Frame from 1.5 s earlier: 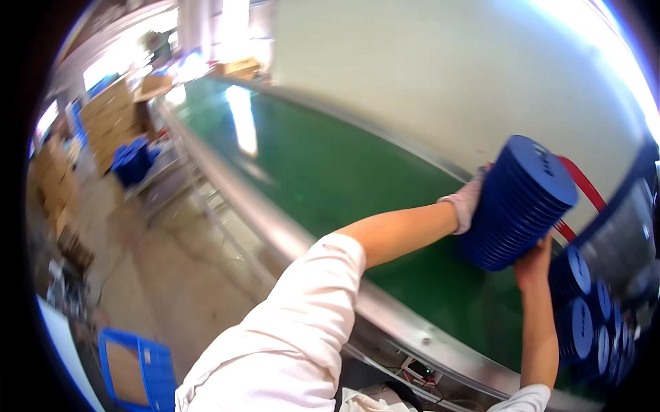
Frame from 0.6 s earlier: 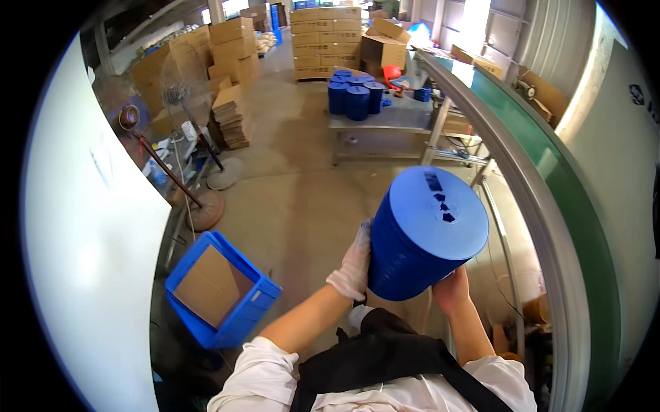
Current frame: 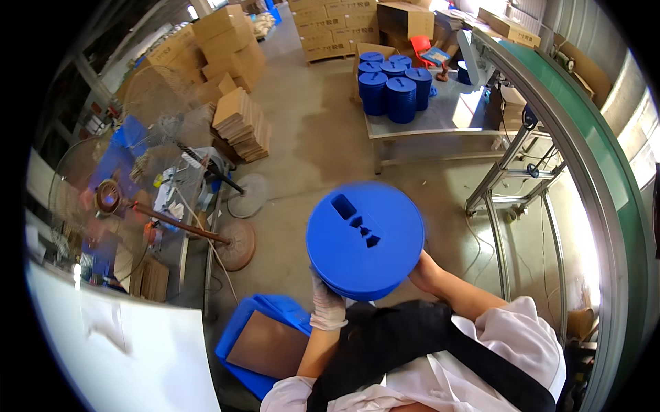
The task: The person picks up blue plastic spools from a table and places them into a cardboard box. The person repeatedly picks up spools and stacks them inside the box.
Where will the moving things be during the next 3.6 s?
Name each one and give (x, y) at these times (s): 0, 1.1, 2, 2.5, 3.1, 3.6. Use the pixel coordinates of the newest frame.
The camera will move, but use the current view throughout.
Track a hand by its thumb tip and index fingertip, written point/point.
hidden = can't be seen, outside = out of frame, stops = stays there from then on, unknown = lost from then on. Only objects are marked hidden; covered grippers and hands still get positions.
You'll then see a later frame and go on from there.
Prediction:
stack of small blue spools: (365, 241) (307, 71) (373, 31) (418, 40) (410, 63) (425, 66)
left hand: (311, 268)/(329, 251) (289, 84)/(294, 87) (357, 31)/(361, 34) (402, 37)/(407, 40) (401, 62)/(404, 62) (419, 59)/(423, 65)
right hand: (409, 240)/(391, 238) (327, 59)/(323, 66) (385, 30)/(384, 37) (423, 39)/(422, 45) (419, 61)/(416, 64) (434, 65)/(433, 68)

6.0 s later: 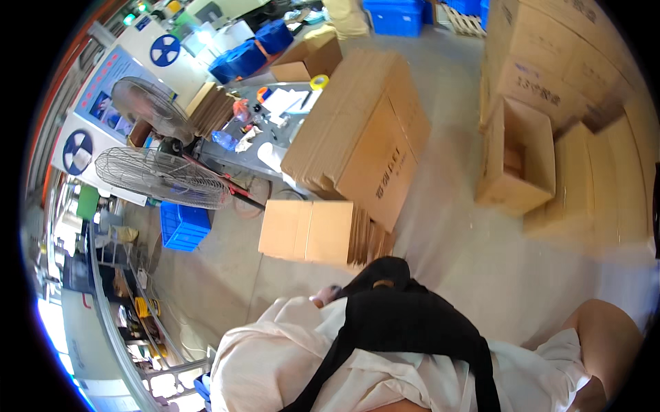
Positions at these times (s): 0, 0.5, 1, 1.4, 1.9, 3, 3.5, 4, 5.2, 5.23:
stack of large blue spools: (274, 37) (274, 37) (274, 37) (274, 37) (274, 37) (274, 37) (274, 37) (263, 47) (295, 4) (296, 5)
left hand: (340, 288)/(338, 288) (375, 180)/(371, 185) (407, 108)/(405, 113) (394, 113)/(392, 121) (389, 34)/(388, 37) (334, 41)/(333, 44) (350, 42)/(355, 44) (351, 27)/(355, 30) (328, 15)/(325, 16) (326, 13)/(323, 13)

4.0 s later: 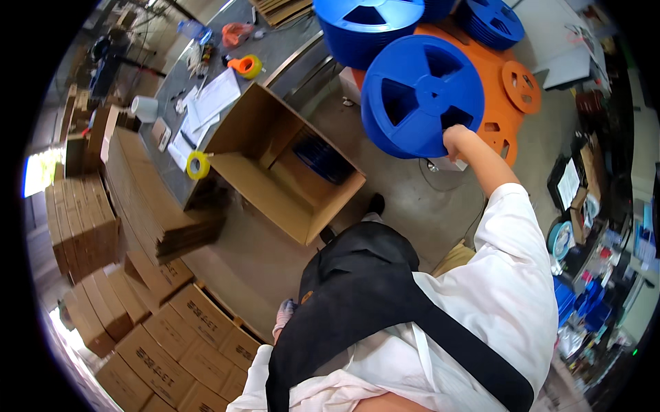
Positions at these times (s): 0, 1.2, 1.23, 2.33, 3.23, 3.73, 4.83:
stack of large blue spools: (423, 95) (254, 293) (253, 293) (291, 287) (308, 281) (291, 280) (292, 270)
bunch of large blue spools: hidden hidden hidden hidden (287, 266) (222, 289) (224, 295)
left hand: (293, 301)/(293, 299) (248, 296)/(234, 290) (249, 300)/(234, 293) (282, 283)/(261, 265) (281, 312)/(277, 299) (251, 326)/(248, 317) (265, 299)/(244, 294)
right hand: (456, 164)/(455, 150) (339, 325)/(332, 314) (335, 325)/(329, 315) (372, 297)/(361, 295) (318, 268)/(309, 253) (347, 278)/(338, 285) (363, 283)/(347, 289)

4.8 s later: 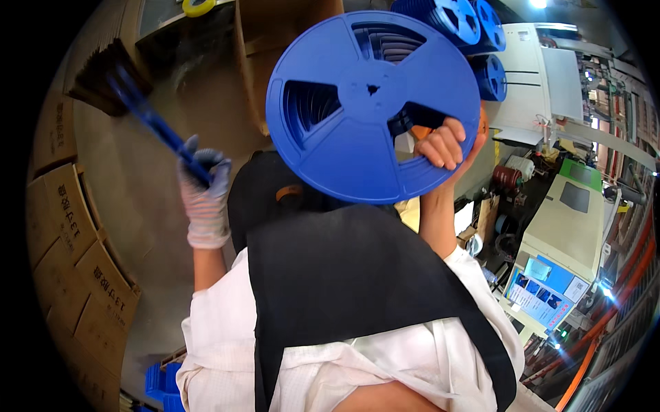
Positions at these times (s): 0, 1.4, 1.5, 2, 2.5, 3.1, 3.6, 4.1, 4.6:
stack of large blue spools: (373, 105) (364, 122) (365, 118) (397, 106) (392, 112) (404, 144) (401, 149) (391, 148) (388, 146)
bunch of large blue spools: (160, 126) (214, 117) (209, 120) (197, 113) (206, 166) (328, 135) (310, 108) (329, 91) (368, 69)
left hand: (224, 160)/(195, 138) (174, 185)/(184, 171) (173, 186)/(184, 171) (159, 175)/(166, 168) (197, 167)/(166, 143) (309, 188)/(335, 152) (260, 139)/(251, 108) (237, 130)/(226, 112) (285, 90)/(266, 75)
right hand: (487, 138)/(465, 140) (415, 116)/(397, 114) (424, 119)/(407, 116) (485, 147)/(465, 142) (492, 156)/(473, 152) (486, 126)/(463, 125) (438, 140)/(417, 134) (405, 150)/(394, 154) (394, 151)/(388, 157)

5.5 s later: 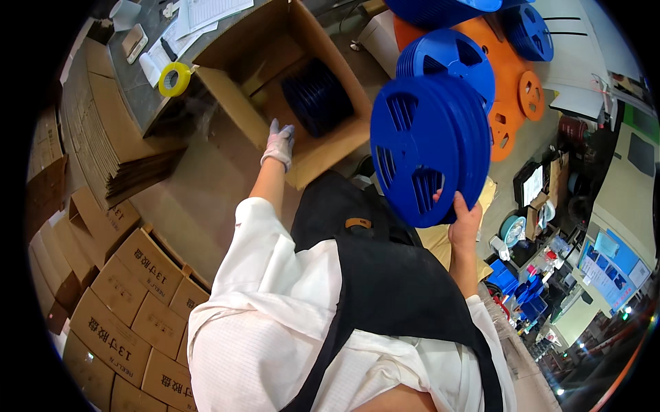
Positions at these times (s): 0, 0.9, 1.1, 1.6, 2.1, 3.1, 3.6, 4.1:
stack of large blue spools: (429, 149) (396, 151) (397, 152) (467, 143) (472, 135) (454, 160) (452, 164) (465, 155)
bunch of large blue spools: hidden hidden hidden (301, 118) (290, 122) (353, 144) (295, 137) (289, 138)
left hand: (292, 128)/(277, 122) (302, 197)/(324, 182) (305, 199)/(321, 185) (272, 218)/(268, 199) (265, 213)/(261, 194) (333, 202)/(345, 189) (251, 190)/(253, 176) (235, 210)/(239, 190)
right hand: (457, 193)/(450, 184) (511, 167)/(484, 150) (516, 159)/(481, 140) (526, 182)/(499, 162) (541, 197)/(519, 171) (531, 159)/(492, 141) (486, 170)/(470, 167) (523, 177)/(497, 165)

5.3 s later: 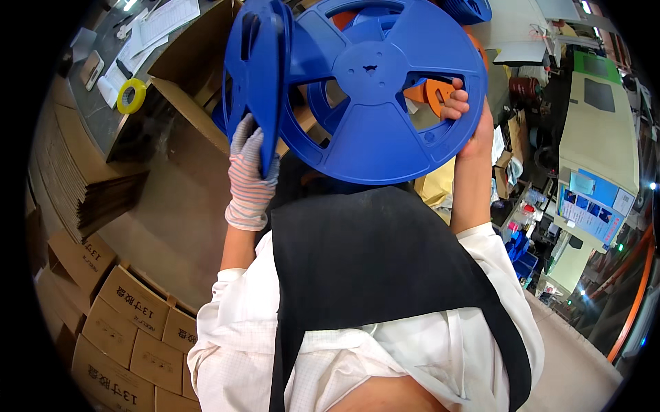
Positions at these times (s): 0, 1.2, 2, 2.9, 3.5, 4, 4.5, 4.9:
stack of large blue spools: (379, 87) (375, 105) (394, 69) (350, 90) (341, 86) (316, 77) (315, 48) (247, 125)
bunch of large blue spools: (258, 82) (228, 124) (218, 154) (251, 89) (295, 101) (259, 120) (255, 109) (228, 127)
left hand: (269, 151)/(267, 125) (186, 202)/(193, 176) (217, 156)/(210, 149) (275, 137)/(271, 109) (274, 144)/(279, 127) (237, 127)/(246, 116) (271, 120)/(262, 109) (215, 136)/(221, 130)
right hand: (482, 83)/(456, 79) (426, 93)/(400, 113) (470, 117)/(459, 128) (449, 102)/(432, 95) (339, 149)/(350, 98) (416, 106)/(385, 94) (323, 96)/(318, 82) (289, 143)/(279, 122)

